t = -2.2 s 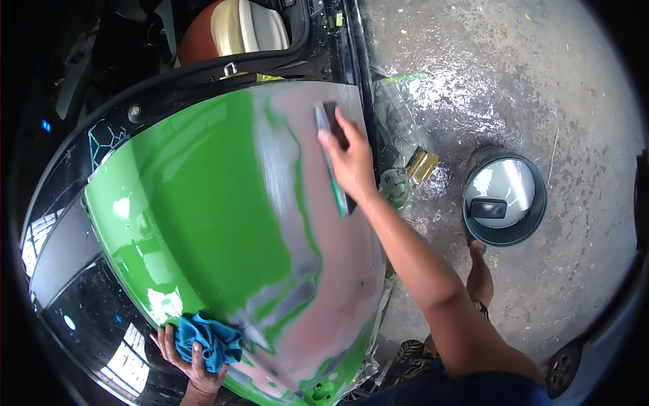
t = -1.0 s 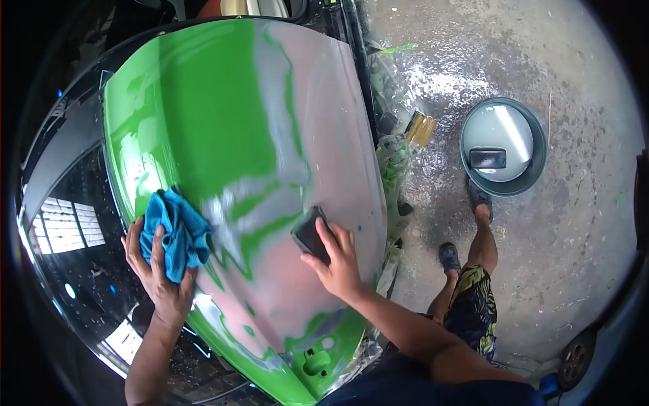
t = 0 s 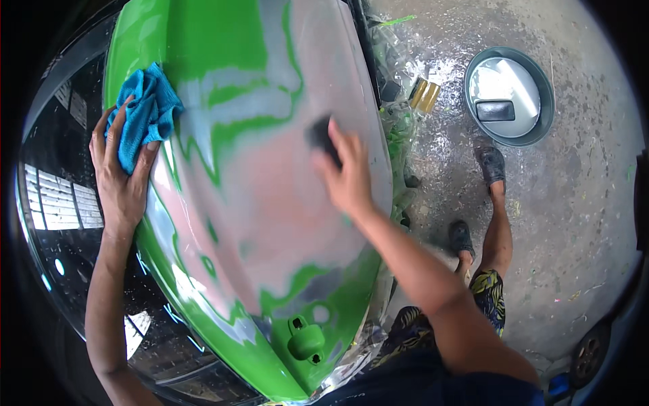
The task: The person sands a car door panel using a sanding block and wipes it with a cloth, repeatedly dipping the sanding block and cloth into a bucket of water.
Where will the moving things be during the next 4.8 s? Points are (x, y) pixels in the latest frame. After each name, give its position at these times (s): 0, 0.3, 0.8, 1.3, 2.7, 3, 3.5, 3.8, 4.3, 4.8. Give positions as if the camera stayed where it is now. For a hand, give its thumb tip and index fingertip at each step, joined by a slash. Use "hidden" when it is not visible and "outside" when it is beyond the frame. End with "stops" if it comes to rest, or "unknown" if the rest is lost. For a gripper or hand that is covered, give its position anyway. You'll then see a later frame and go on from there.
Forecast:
blue cloth: (145, 112) (151, 110) (147, 106) (136, 104) (142, 126) (143, 120) (139, 144) (145, 136) (144, 157) (143, 163)
long green sanding block: (333, 157) (334, 239) (342, 237) (359, 200) (351, 157) (371, 89) (346, 134) (364, 56) (337, 95) (336, 74)
dark sandpaper sheet: (324, 140) (326, 223) (336, 223) (350, 157) (343, 116) (367, 51) (335, 92) (356, 22) (330, 61) (329, 41)
left hand: (152, 134)/(131, 96) (152, 136)/(133, 100) (145, 131)/(126, 97) (138, 125)/(119, 92) (143, 151)/(124, 113) (145, 153)/(124, 112) (145, 174)/(122, 128) (153, 175)/(126, 126) (148, 194)/(126, 141) (151, 202)/(126, 145)
right hand: (323, 157)/(341, 121) (319, 221)/(334, 186) (327, 226)/(344, 195) (348, 170)/(363, 143) (342, 119)/(355, 97) (353, 65)/(366, 53) (333, 91)/(346, 71) (345, 35)/(358, 26) (328, 53)/(341, 40) (328, 36)/(340, 24)

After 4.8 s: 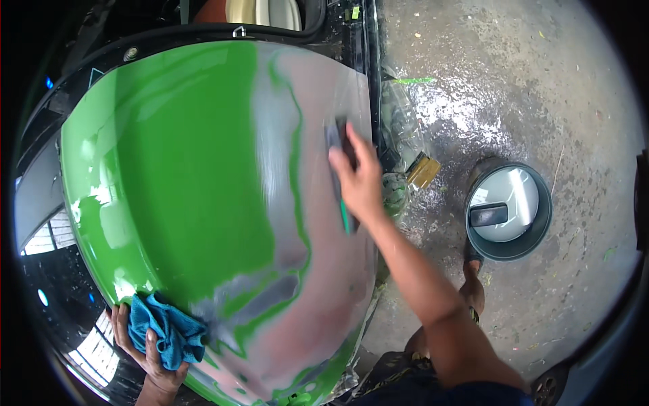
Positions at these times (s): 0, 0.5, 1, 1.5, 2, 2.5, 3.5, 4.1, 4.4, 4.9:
blue cloth: (167, 331) (166, 319) (157, 309) (165, 319) (166, 323) (156, 306) (128, 265) (138, 262) (144, 293) (160, 305)
long green sanding block: (344, 195) (380, 110) (351, 212) (343, 251) (368, 139) (385, 166) (346, 317) (383, 236) (347, 293) (375, 174)
dark sandpaper sheet: (341, 144) (377, 62) (349, 164) (338, 209) (367, 88) (385, 117) (341, 305) (386, 200) (344, 258) (377, 125)
left hand: (187, 358)/(148, 328) (185, 351)/(143, 316) (173, 330)/(135, 304) (182, 351)/(141, 317) (185, 356)/(144, 323) (173, 329)/(134, 302) (136, 288)/(107, 268) (144, 294)/(114, 272) (154, 311)/(121, 291) (178, 335)/(133, 303)
right hand: (341, 140)/(357, 115) (366, 74)/(381, 61) (347, 170)/(363, 144) (332, 208)/(349, 178) (352, 98)/(370, 81) (369, 138)/(384, 118) (335, 306)/(349, 284) (367, 215)/(382, 192) (340, 261)/(356, 236) (357, 143)/(373, 121)

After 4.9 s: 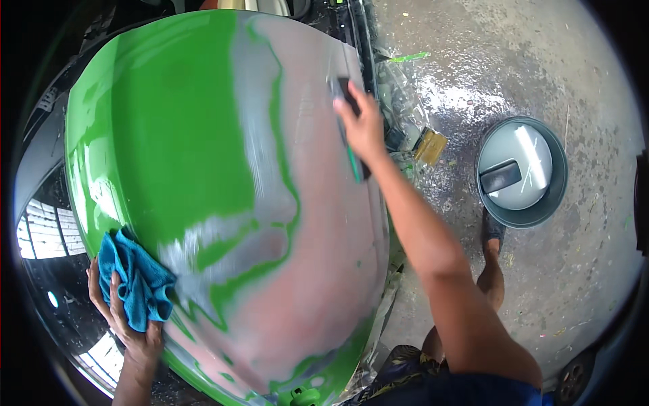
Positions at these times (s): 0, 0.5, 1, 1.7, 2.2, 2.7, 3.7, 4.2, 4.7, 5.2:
blue cloth: (136, 278) (143, 290) (144, 303) (144, 302) (144, 284) (145, 265) (125, 235) (110, 215) (97, 208) (99, 219)
long green sanding block: (352, 147) (340, 101) (296, 168) (305, 132) (289, 157) (310, 58) (335, 263) (333, 314) (347, 346) (358, 303)
dark sandpaper sheet: (346, 99) (331, 55) (283, 120) (296, 82) (279, 131) (297, 13) (316, 218) (324, 303) (341, 337) (353, 272)
left hand: (152, 313)/(109, 272) (163, 328)/(123, 285) (164, 338)/(126, 296) (167, 337)/(129, 295) unknown
right hand: (328, 119)/(343, 98) (319, 70)/(336, 55) (277, 111)/(294, 85) (295, 72)/(315, 55) (271, 141)/(290, 98) (263, 24)/(291, 4) (310, 241)/(328, 204) (323, 308)/(335, 285) (336, 336)/(346, 319) (344, 289)/(357, 265)

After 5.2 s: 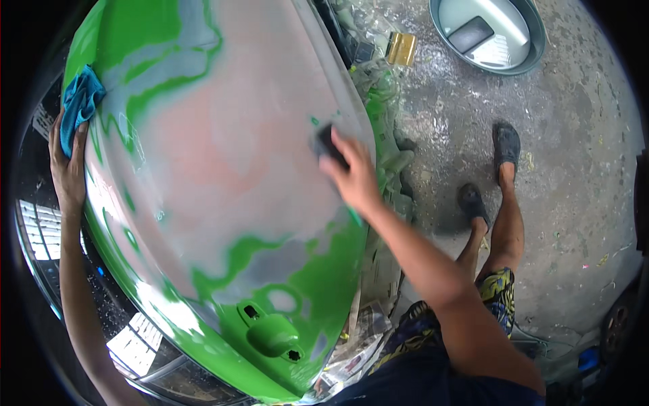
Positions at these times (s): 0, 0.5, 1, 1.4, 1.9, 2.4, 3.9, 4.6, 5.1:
blue cloth: (81, 104) (86, 103) (87, 122) (84, 130) (87, 130) (93, 116) (92, 161) (91, 151) (85, 123)
long green sanding block: (344, 193) (342, 133) (314, 179) (302, 160) (304, 128) (324, 34) outside (294, 98) (330, 87)
dark sandpaper sheet: (330, 148) (326, 87) (298, 142) (291, 135) (291, 88) outside outside (287, 68) (315, 48)
left hand: (78, 126)/(66, 108) (80, 125)/(69, 106) (82, 145)/(70, 123) (84, 153)/(71, 126) (88, 154)/(72, 126) (92, 147)/(74, 119) (91, 197)/(75, 153) (94, 177)/(74, 141) (85, 148)/(72, 122)
right hand: (322, 172)/(333, 140) (317, 113)/(329, 87) (293, 144)/(303, 112) (285, 132)/(295, 99) (285, 92)/(296, 64) (292, 16)/(304, 4) outside (282, 64)/(292, 40) (307, 72)/(318, 51)

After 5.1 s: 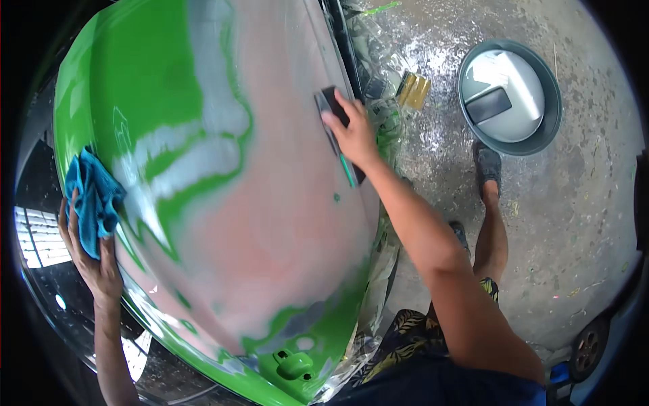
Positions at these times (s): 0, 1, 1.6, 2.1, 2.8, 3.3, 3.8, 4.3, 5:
blue cloth: (93, 199) (104, 220) (111, 229) (109, 235) (300, 50) (350, 254) (489, 127) (491, 105) (257, 308)
long green sanding block: (343, 154) (307, 208) outside (265, 63) (437, 251) (471, 282) (482, 273) (496, 271) (483, 261)
dark sandpaper sheet: (332, 110) (300, 176) (297, 11) (263, 62) (420, 214) (448, 236) (466, 247) (467, 240) (469, 231)
left hand: (101, 229)/(77, 198) (114, 248)/(83, 214) (124, 270)/(91, 223) (126, 270)/(94, 224) (290, 62)/(298, 52) (360, 272)/(360, 260) (492, 131)/(477, 122) (493, 129)/(480, 123) (250, 321)/(229, 302)
right hand: (322, 136)/(333, 111) (294, 164)/(303, 131) (287, 25)/(302, 11) (257, 69)/(270, 41) (417, 217)/(417, 198) (449, 229)/(444, 214) (463, 237)/(457, 232) (475, 222)/(467, 219) (468, 221)/(461, 218)

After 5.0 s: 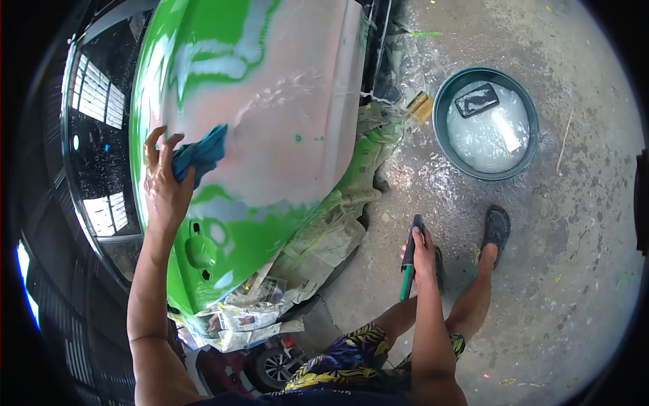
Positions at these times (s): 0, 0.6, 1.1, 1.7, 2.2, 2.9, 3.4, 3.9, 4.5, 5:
blue cloth: (201, 155) outside (302, 148) (421, 149) (482, 120) hidden hidden hidden hidden hidden
long green sanding block: (409, 269) (414, 263) (418, 256) (457, 217) (474, 162) (462, 179) (432, 250) stops
dark sandpaper sheet: (414, 242) (418, 236) (422, 230) (467, 190) (506, 151) (471, 104) (448, 115) (427, 124) (423, 121) (443, 119)
small black sanding block: (477, 99) (477, 99) (477, 99) (477, 99) (476, 97) (515, 101) (467, 107) (442, 118) (429, 114) (452, 109)
left hand: (192, 164)/(189, 136) (276, 6)/outside (305, 168)/(312, 159) (415, 169)/(423, 162) (480, 128)/(476, 134) (465, 92)/(466, 89) (449, 121)/(452, 103) (425, 121)/(431, 107) (410, 112)/(422, 99) (442, 110)/(441, 94)
right hand: (415, 228)/(413, 228) (419, 225)/(423, 224) (428, 215)/(423, 216) (472, 183)/(480, 171) (483, 106)/(482, 88) (503, 77)/(498, 89) (459, 97)/(450, 91) (433, 130)/(445, 86) (424, 133)/(432, 96) (452, 103)/(447, 92)

